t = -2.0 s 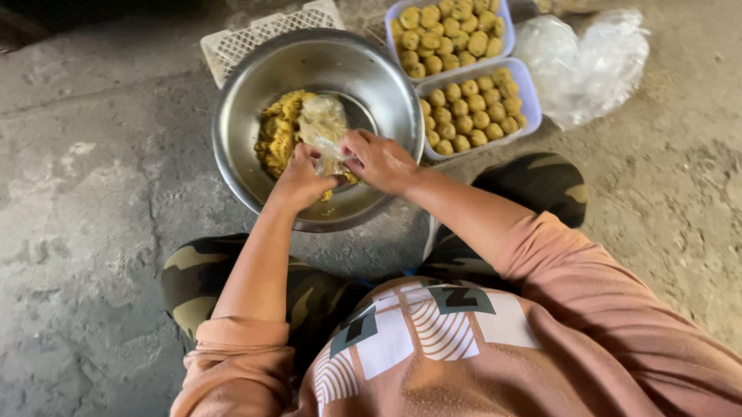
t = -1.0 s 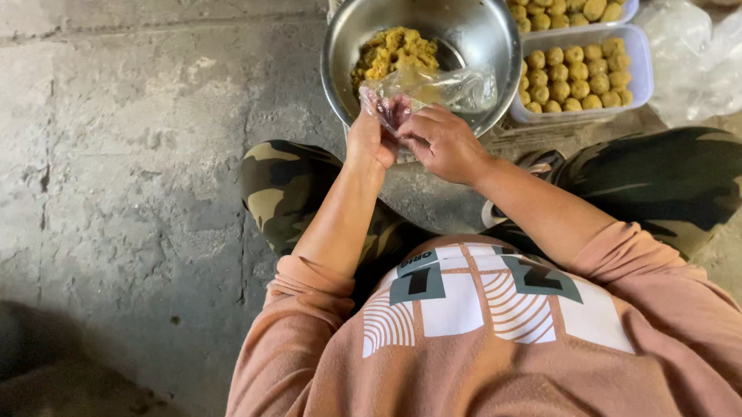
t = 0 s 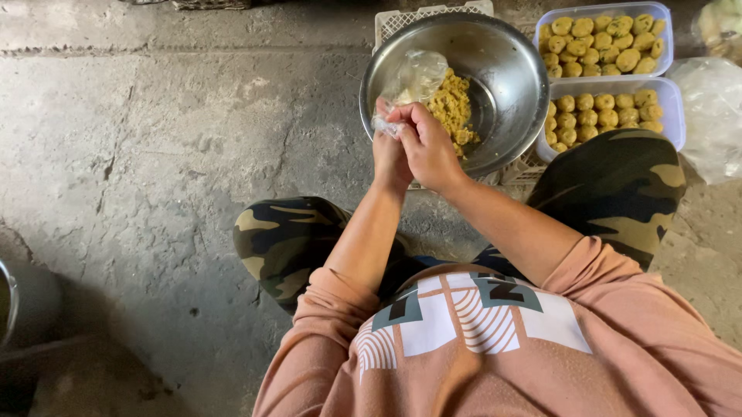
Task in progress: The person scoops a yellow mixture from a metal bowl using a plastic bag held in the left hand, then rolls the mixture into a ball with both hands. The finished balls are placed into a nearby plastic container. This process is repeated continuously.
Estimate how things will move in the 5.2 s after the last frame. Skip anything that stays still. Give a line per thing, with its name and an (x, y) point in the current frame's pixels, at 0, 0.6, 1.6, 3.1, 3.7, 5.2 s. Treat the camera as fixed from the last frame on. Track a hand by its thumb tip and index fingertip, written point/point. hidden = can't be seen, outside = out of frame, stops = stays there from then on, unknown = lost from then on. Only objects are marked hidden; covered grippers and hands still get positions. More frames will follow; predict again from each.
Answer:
clear plastic bag: (409, 88) (405, 74) (400, 66) (374, 109) (414, 151) (425, 138)
yellow dough ball: hidden hidden hidden (454, 156) (474, 121) (501, 88)
left hand: (397, 116)/(393, 102) (400, 86)/(404, 68) (381, 41)/(406, 26) (366, 65)/(373, 51) (445, 121)/(448, 113) (458, 102)/(460, 97)
right hand: (401, 126)/(392, 119) (397, 144)/(385, 143) (404, 121)/(408, 100) (442, 164)/(451, 144) (470, 120)/(467, 116) (492, 66)/(483, 69)

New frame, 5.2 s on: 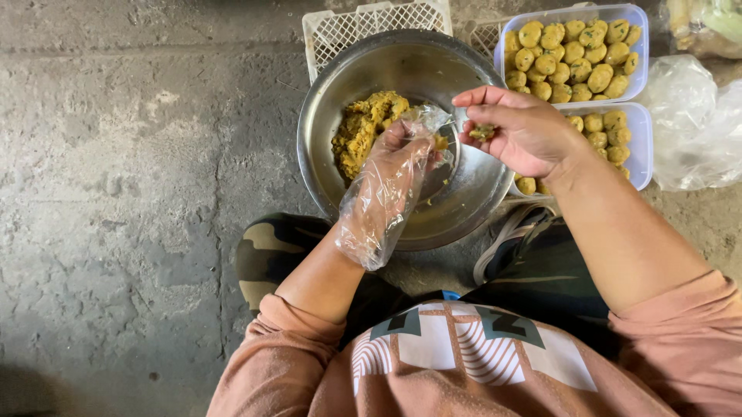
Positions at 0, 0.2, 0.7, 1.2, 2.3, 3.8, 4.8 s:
yellow dough ball: (482, 132) (489, 118) (471, 140) (466, 143) (514, 132) (452, 133) (500, 129)
left hand: (428, 139)/(429, 128) (423, 139)/(423, 129) (429, 142)/(427, 130) (431, 148)/(432, 126) (422, 150)/(423, 114) (426, 144)/(423, 133) (416, 133)/(418, 121)
right hand: (470, 103)/(459, 102) (491, 87)/(475, 95) (442, 145)/(437, 135) (447, 153)/(443, 141) (522, 62)/(513, 118) (462, 114)/(444, 119) (485, 106)/(472, 112)

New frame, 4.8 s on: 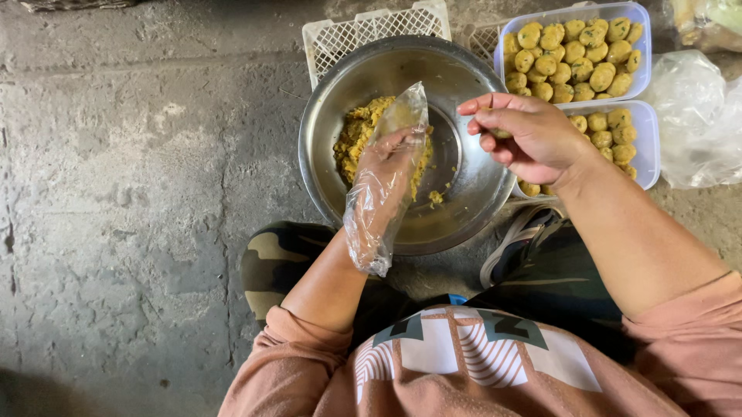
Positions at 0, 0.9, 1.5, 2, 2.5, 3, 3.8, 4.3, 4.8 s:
clear plastic bag: (385, 178) (388, 185) (388, 173) (383, 181) (408, 214) (389, 219) (396, 189) (409, 205) (396, 181)
yellow dough ball: (500, 131) (521, 136) (523, 129) (506, 110) hidden hidden hidden hidden (420, 185)
left hand: (416, 138)/(419, 125) (398, 129)/(404, 113) (411, 155)/(415, 102) (368, 118)/(404, 104) (406, 128)/(460, 118) (392, 147)/(425, 121) (365, 142)/(413, 111) (383, 156)/(441, 128) (378, 132)/(434, 110)
right hand: (484, 109)/(472, 115) (539, 60)/(524, 120) (549, 57)/(528, 115) (535, 44)/(507, 108) (395, 226)/(357, 172) (397, 172)/(392, 112) (390, 209)/(379, 149) (384, 237)/(363, 179) (430, 183)/(426, 145)

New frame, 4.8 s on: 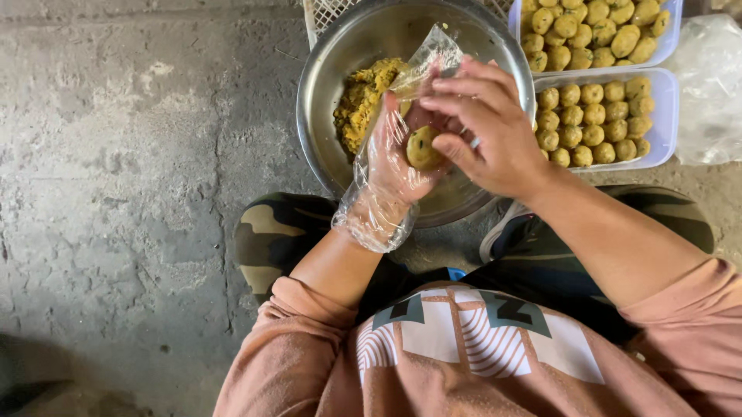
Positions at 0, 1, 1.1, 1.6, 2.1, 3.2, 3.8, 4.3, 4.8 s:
clear plastic bag: (398, 145) (361, 147) (352, 148) (343, 156) (370, 162) (384, 174) (380, 175) (381, 172) (380, 164)
yellow dough ball: (424, 148) (535, 106) (535, 108) hidden hidden hidden hidden hidden hidden
yellow dough ball: hidden hidden hidden hidden (442, 88) (451, 120) (499, 116) (528, 104) (528, 96)
left hand: (377, 89)/(440, 63) (328, 99)/(368, 71) (320, 101)/(359, 72) (321, 106)/(349, 87) (390, 122)/(393, 103) (428, 121)/(429, 104) (421, 137)/(418, 100) (415, 130)/(416, 100) (382, 104)/(404, 86)
right hand: (435, 146)/(431, 104) (537, 98)/(530, 96) (553, 82)/(542, 85) (399, 139)/(394, 111) (441, 87)/(438, 78) (460, 130)/(449, 117) (487, 94)/(475, 89) (541, 19)/(519, 87) (559, 25)/(522, 92)

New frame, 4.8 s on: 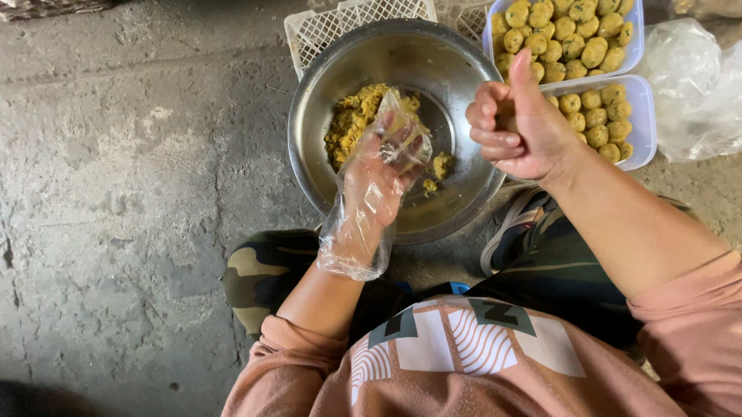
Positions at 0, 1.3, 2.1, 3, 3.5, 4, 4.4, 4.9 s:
clear plastic bag: (373, 188) (392, 191) (391, 213) (392, 188) (381, 165) (373, 178) (363, 172) (365, 177)
yellow dough ball: (507, 119) (465, 145) hidden hidden (404, 171) (409, 159) (527, 135) hidden
left hand: (372, 132)/(392, 113) (392, 131)/(431, 121) (379, 146)/(435, 106) (375, 177)/(403, 120) (351, 119)/(403, 87) (346, 131)/(384, 103) (330, 129)/(364, 99) (374, 137)/(373, 115)
right hand: (530, 54)/(501, 117) (482, 100)/(458, 152) (385, 169)/(367, 102) (379, 220)/(350, 168) (429, 159)/(409, 117) (414, 181)/(403, 159) (525, 136)/(525, 127) (474, 109)/(478, 101)

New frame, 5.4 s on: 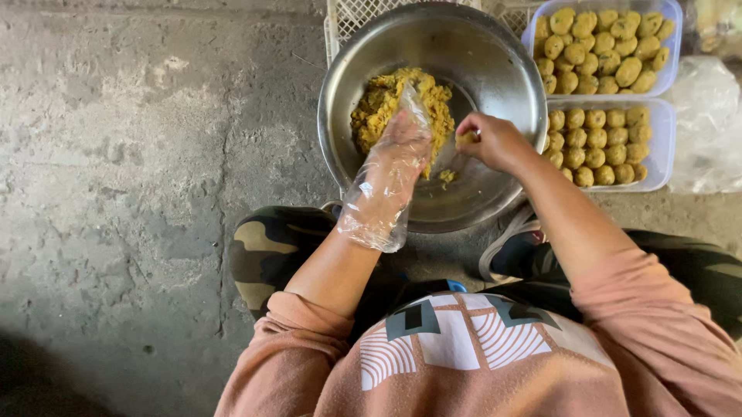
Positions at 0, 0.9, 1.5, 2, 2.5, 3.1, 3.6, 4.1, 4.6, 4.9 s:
clear plastic bag: (390, 169) (402, 175) (388, 155) (343, 147) (341, 149) (218, 159) (245, 149) (357, 142) (421, 161) (423, 191)
yellow dough ball: (466, 140) (488, 115) (541, 113) (609, 79) (672, 78) hidden hidden (724, 70) hidden hidden
left hand: (419, 132)/(418, 111) (447, 122)/(446, 119) (422, 120)/(422, 91) (328, 89)/(346, 57) (328, 92)/(350, 64) (159, 115)/(174, 83) (195, 103)/(209, 79) (352, 80)/(363, 60) (417, 95)/(467, 87) (442, 122)/(467, 106)
right hand: (459, 151)/(462, 135) (479, 124)/(472, 102) (526, 88)/(507, 89) (643, 19)/(612, 88) (709, 14)/(678, 68) outside/(735, 61) outside/(721, 68) outside/(713, 15) (507, 88)/(473, 100) (435, 139)/(420, 73)

